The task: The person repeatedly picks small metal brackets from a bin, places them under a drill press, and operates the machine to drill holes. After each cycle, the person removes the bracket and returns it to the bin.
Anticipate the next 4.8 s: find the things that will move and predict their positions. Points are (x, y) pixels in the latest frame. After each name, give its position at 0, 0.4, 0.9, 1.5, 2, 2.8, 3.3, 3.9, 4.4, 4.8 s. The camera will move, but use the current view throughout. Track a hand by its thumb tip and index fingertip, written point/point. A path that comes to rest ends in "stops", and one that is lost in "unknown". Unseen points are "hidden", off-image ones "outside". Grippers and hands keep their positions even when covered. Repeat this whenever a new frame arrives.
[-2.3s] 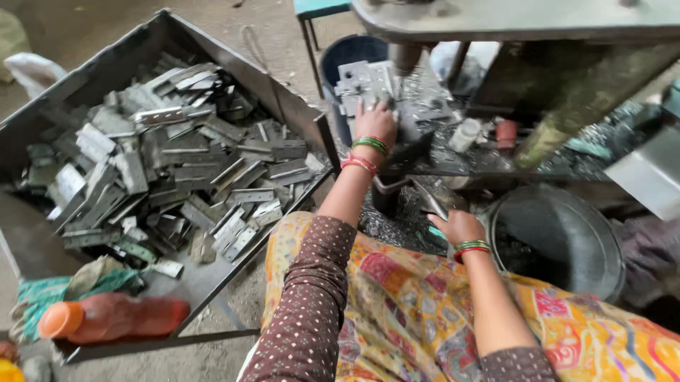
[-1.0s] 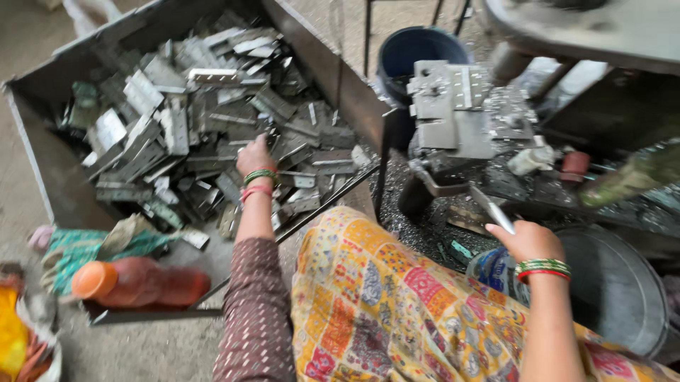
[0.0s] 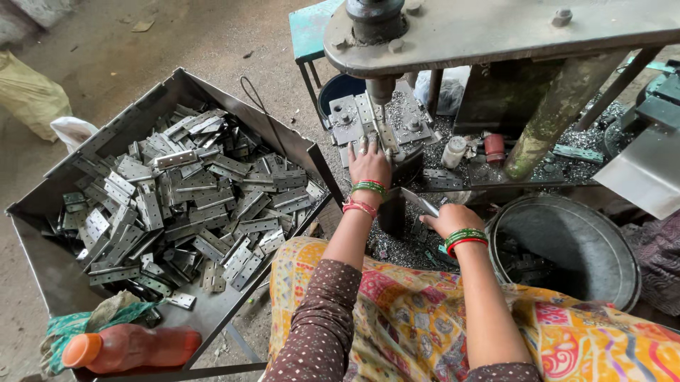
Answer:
metal drill press lever handle: (422, 204) (423, 203) (425, 197) (425, 218) (425, 208) (429, 214) (423, 200) (422, 201) (422, 204) (423, 214)
steel hinge bracket: (368, 107) (368, 107) (365, 90) (366, 107) (364, 91) hidden hidden hidden hidden hidden
steel hinge bracket: (382, 138) (377, 127) (377, 120) (379, 139) (373, 120) (372, 107) (386, 139) (363, 137) (384, 143) (380, 135)
left hand: (387, 154)/(379, 152) (384, 148)/(380, 149) (387, 147)/(383, 147) (386, 158)/(383, 156) (381, 147)/(380, 147) (380, 129)/(378, 134) (392, 167)/(388, 161) (382, 150)/(379, 137) (394, 158)/(382, 147) (384, 150)/(378, 145)

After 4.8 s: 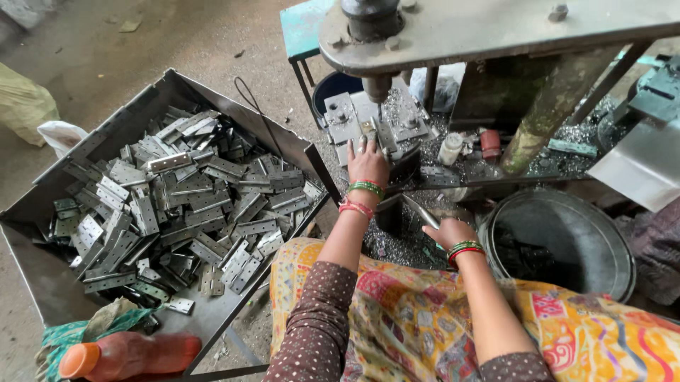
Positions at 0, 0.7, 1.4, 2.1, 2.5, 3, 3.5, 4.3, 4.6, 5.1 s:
metal drill press lever handle: (423, 213) (422, 202) (426, 215) (435, 217) (436, 203) (429, 201) (424, 202) (427, 207) (425, 203) (426, 202)
steel hinge bracket: (379, 136) (377, 131) (371, 116) (370, 112) (369, 108) (369, 108) (369, 108) (369, 108) (367, 107) (367, 96)
steel hinge bracket: hidden hidden hidden hidden (254, 204) (281, 163) (387, 144) (382, 128) (380, 137) (378, 123)
left hand: (384, 151)/(377, 146) (382, 153)/(381, 154) (382, 137)/(376, 137) (372, 149)/(372, 146) (264, 218)/(265, 205) (281, 173)/(280, 166) (398, 171)/(380, 154) (392, 149)/(379, 142) (387, 152)/(383, 154) (383, 141)/(382, 145)
right hand: (423, 226)/(442, 233) (424, 222)/(445, 229) (426, 228)/(445, 233) (432, 229)/(455, 239) (435, 218)/(463, 232) (429, 217)/(454, 228) stops

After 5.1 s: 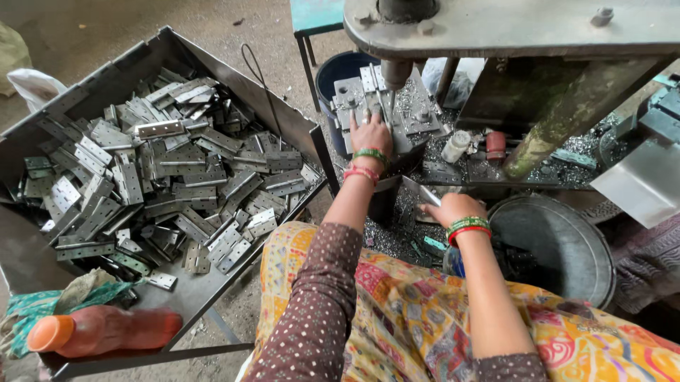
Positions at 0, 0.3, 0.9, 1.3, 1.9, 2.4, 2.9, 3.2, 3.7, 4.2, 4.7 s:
metal drill press lever handle: (423, 192) (420, 196) (424, 201) (417, 188) (414, 188) (421, 189) (423, 198) (425, 208) (425, 197) (428, 199) (432, 185)
steel hinge bracket: (380, 108) (375, 94) (376, 94) (403, 150) (365, 128) (387, 126) (387, 127) (385, 121) (380, 95) (370, 89) (377, 86)
left hand: (385, 128)/(383, 132) (379, 125)/(379, 131) (385, 117)/(380, 124) (397, 165)/(395, 159) (379, 139)/(358, 122) (396, 140)/(382, 131) (388, 140)/(383, 132) (393, 136)/(384, 135) (387, 125)/(382, 129) (385, 120)/(385, 123) (248, 176)/(243, 161)
right hand: (422, 211)/(445, 220) (420, 219)/(440, 227) (423, 212)/(444, 224) (427, 185)/(443, 205) (422, 187)/(440, 206) (423, 197)/(442, 206) (423, 216)/(442, 222) (422, 223)/(442, 230) (424, 216)/(442, 223) (428, 214)/(449, 220) (431, 200)/(457, 213)

